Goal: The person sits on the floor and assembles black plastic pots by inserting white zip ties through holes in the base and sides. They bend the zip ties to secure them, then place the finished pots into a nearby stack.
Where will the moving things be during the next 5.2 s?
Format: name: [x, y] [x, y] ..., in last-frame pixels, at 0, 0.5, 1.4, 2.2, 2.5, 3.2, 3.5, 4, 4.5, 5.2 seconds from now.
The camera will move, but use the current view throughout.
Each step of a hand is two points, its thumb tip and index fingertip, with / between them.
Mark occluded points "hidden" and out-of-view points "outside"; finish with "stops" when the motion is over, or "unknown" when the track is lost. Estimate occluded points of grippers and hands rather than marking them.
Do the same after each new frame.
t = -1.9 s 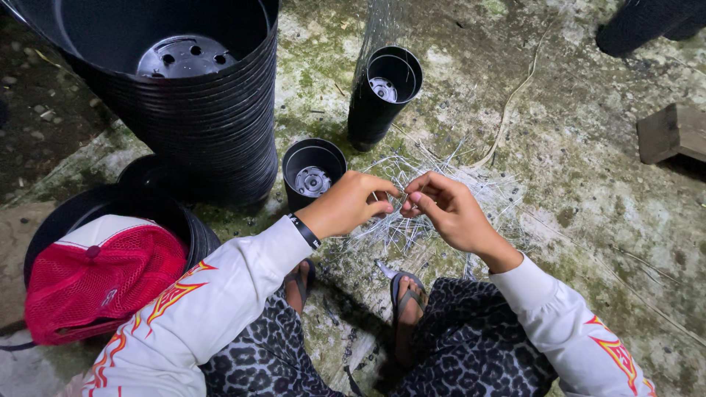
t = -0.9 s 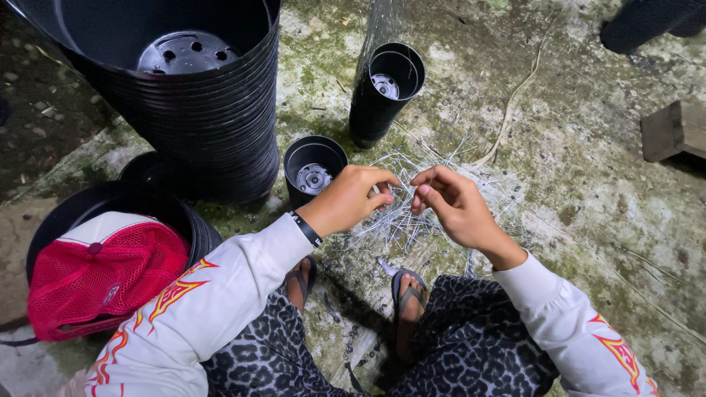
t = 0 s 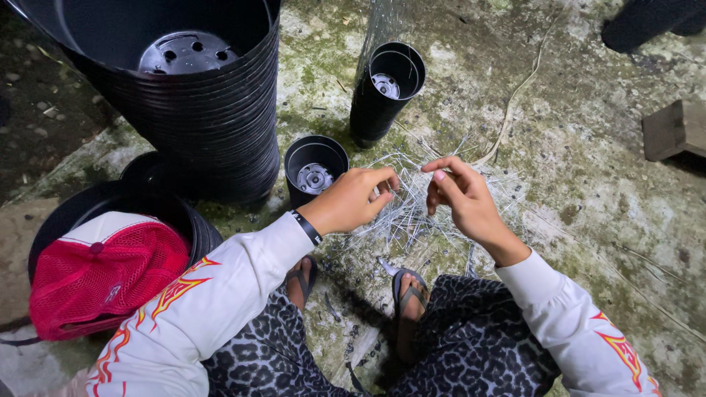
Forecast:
thin wire pot hanger: [414, 180] [422, 177] [417, 174] [414, 190] [408, 190] [402, 189] [399, 190] [400, 187] [387, 161] [345, 154]
left hand: [393, 198]/[393, 188] [399, 212]/[401, 206] [386, 206]/[386, 198] [405, 201]/[405, 190] [408, 184]/[405, 177] [401, 178]/[398, 181] [397, 181]/[391, 186] [401, 178]/[397, 180] [392, 160]/[386, 168] [319, 124]/[321, 131]
right hand: [438, 173]/[424, 171] [442, 170]/[436, 168] [438, 176]/[435, 183] [421, 192]/[419, 199] [406, 203]/[404, 209] [405, 204]/[404, 211] [406, 203]/[407, 213] [402, 206]/[401, 214] [401, 213]/[397, 209] [428, 243]/[431, 252]

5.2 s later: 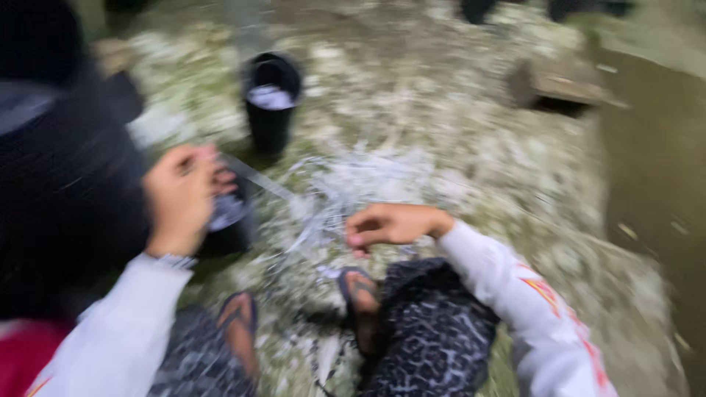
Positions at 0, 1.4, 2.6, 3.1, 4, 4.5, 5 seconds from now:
small black plastic pot: [228, 210] [228, 210] [228, 210] [228, 210] [228, 210] [228, 210] [221, 190]
thin wire pot hanger: [249, 176] [214, 187] [313, 175] [362, 175] [399, 145] [399, 164] [389, 162]
left hand: [210, 153]/[216, 160] [199, 159]/[194, 157] [283, 200]/[284, 188] [286, 231]/[283, 243] [287, 217]/[275, 224] [261, 202]/[251, 200] [239, 212]/[240, 213]
right hand: [353, 244]/[360, 251] [345, 232]/[349, 233] [312, 180]/[311, 184] [387, 138]/[381, 139] [432, 120]/[425, 133] [429, 123]/[422, 134] [420, 121]/[416, 133]

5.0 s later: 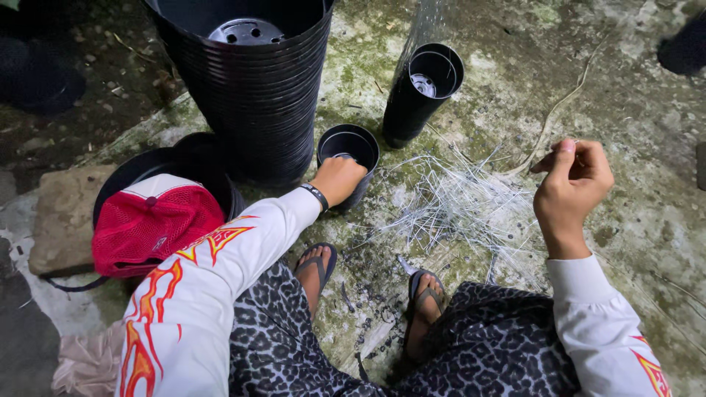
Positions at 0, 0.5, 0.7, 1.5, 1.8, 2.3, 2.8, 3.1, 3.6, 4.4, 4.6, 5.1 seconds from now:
small black plastic pot: [349, 153] [368, 140] [387, 160] [420, 297] [420, 307] [418, 304] [414, 299] stops
thin wire pot hanger: [516, 172] [544, 170] [624, 128] [584, 219] [545, 217] [478, 234] [443, 247] [446, 247] [455, 235] [458, 231] [476, 212] [473, 213]
left hand: [355, 176]/[356, 178] [349, 164]/[356, 164] [355, 188]/[365, 188] [390, 346]/[397, 335] [369, 270]/[375, 243] [380, 260]/[387, 257] stops
right hand: [567, 140]/[557, 152] [614, 139]/[598, 150] outside/[678, 154] outside/[680, 170] [655, 170]/[627, 191] [541, 261]/[504, 200] [463, 277]/[455, 271] [447, 280]/[446, 267] [469, 274]/[472, 270] [467, 276]/[463, 271] [457, 272]/[456, 266] [460, 276]/[457, 255]

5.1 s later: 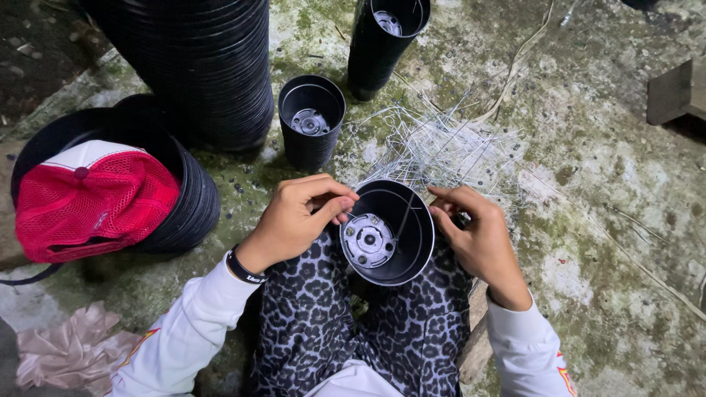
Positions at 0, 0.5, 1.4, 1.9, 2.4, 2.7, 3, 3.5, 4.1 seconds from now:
small black plastic pot: [385, 233] [386, 234] [377, 235] [379, 243] [387, 217] [383, 219] [387, 218] stops
thin wire pot hanger: [443, 146] [444, 142] [429, 148] [432, 147] [367, 88] [393, 101] [408, 107] [406, 101] [423, 112]
left hand: [347, 202]/[356, 198] [348, 203]/[356, 199] [343, 202]/[350, 198] [327, 202]/[336, 190] [335, 208]/[340, 192] [356, 219]/[360, 201] [365, 218]/[369, 200] [367, 217]/[371, 199] [372, 226]/[376, 206]
right hand: [433, 213]/[429, 193] [418, 218]/[440, 189] [417, 207]/[437, 184] [395, 278]/[409, 253] [384, 259]/[384, 239] [410, 245]/[413, 233] [412, 244]/[416, 232] [411, 243]/[415, 231] [404, 251]/[406, 239]

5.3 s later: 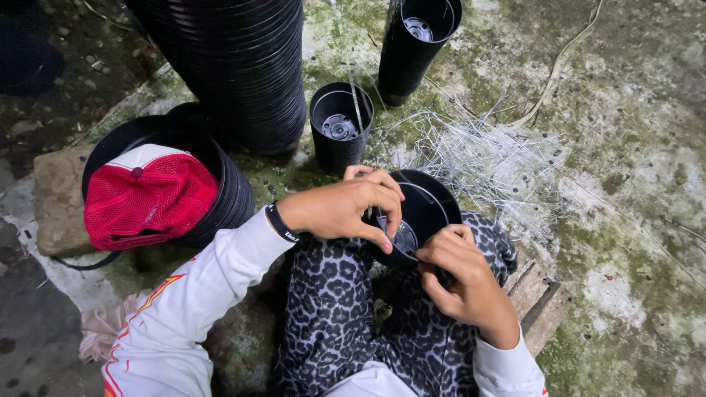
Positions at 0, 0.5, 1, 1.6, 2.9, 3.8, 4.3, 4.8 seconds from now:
thin wire pot hanger: [359, 110] [372, 110] [408, 120] [464, 146] [473, 139] [468, 155] [472, 160] [474, 162]
left hand: [387, 257]/[385, 241] [398, 250]/[386, 240] [423, 271]/[413, 257] [412, 281]/[401, 269] [411, 275]/[412, 277] [409, 274]/[399, 272] [407, 273]/[405, 273] [410, 272]/[407, 274]
right hand: [426, 274]/[421, 258] [436, 266]/[430, 252] [451, 238]/[469, 142] [509, 79]/[460, 116] [528, 64]/[477, 93] [517, 73]/[466, 100] [526, 85]/[477, 115] [528, 91]/[478, 119]

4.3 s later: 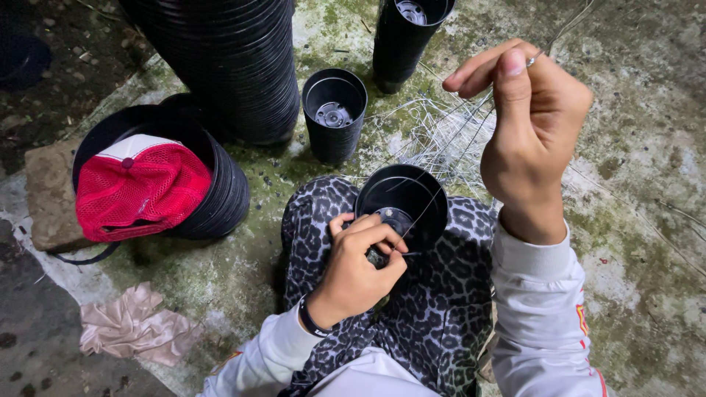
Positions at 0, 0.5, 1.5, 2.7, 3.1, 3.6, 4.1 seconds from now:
small black plastic pot: [402, 211] [403, 213] [403, 211] [423, 222] [394, 183] [401, 212] [400, 209]
thin wire pot hanger: [463, 138] [465, 141] [472, 142] [498, 144] [499, 133] [500, 136] [502, 139]
left hand: [401, 257]/[399, 257] [404, 256]/[401, 258] [399, 266]/[394, 259] [372, 211]/[382, 198] [393, 236]/[389, 225] [422, 261]/[417, 250] [430, 256]/[421, 250]
right hand: [514, 54]/[466, 90] [516, 60]/[467, 94] [524, 69]/[473, 102] [584, 68]/[506, 112] [595, 58]/[524, 89] [579, 59]/[512, 91] [592, 62]/[524, 91]

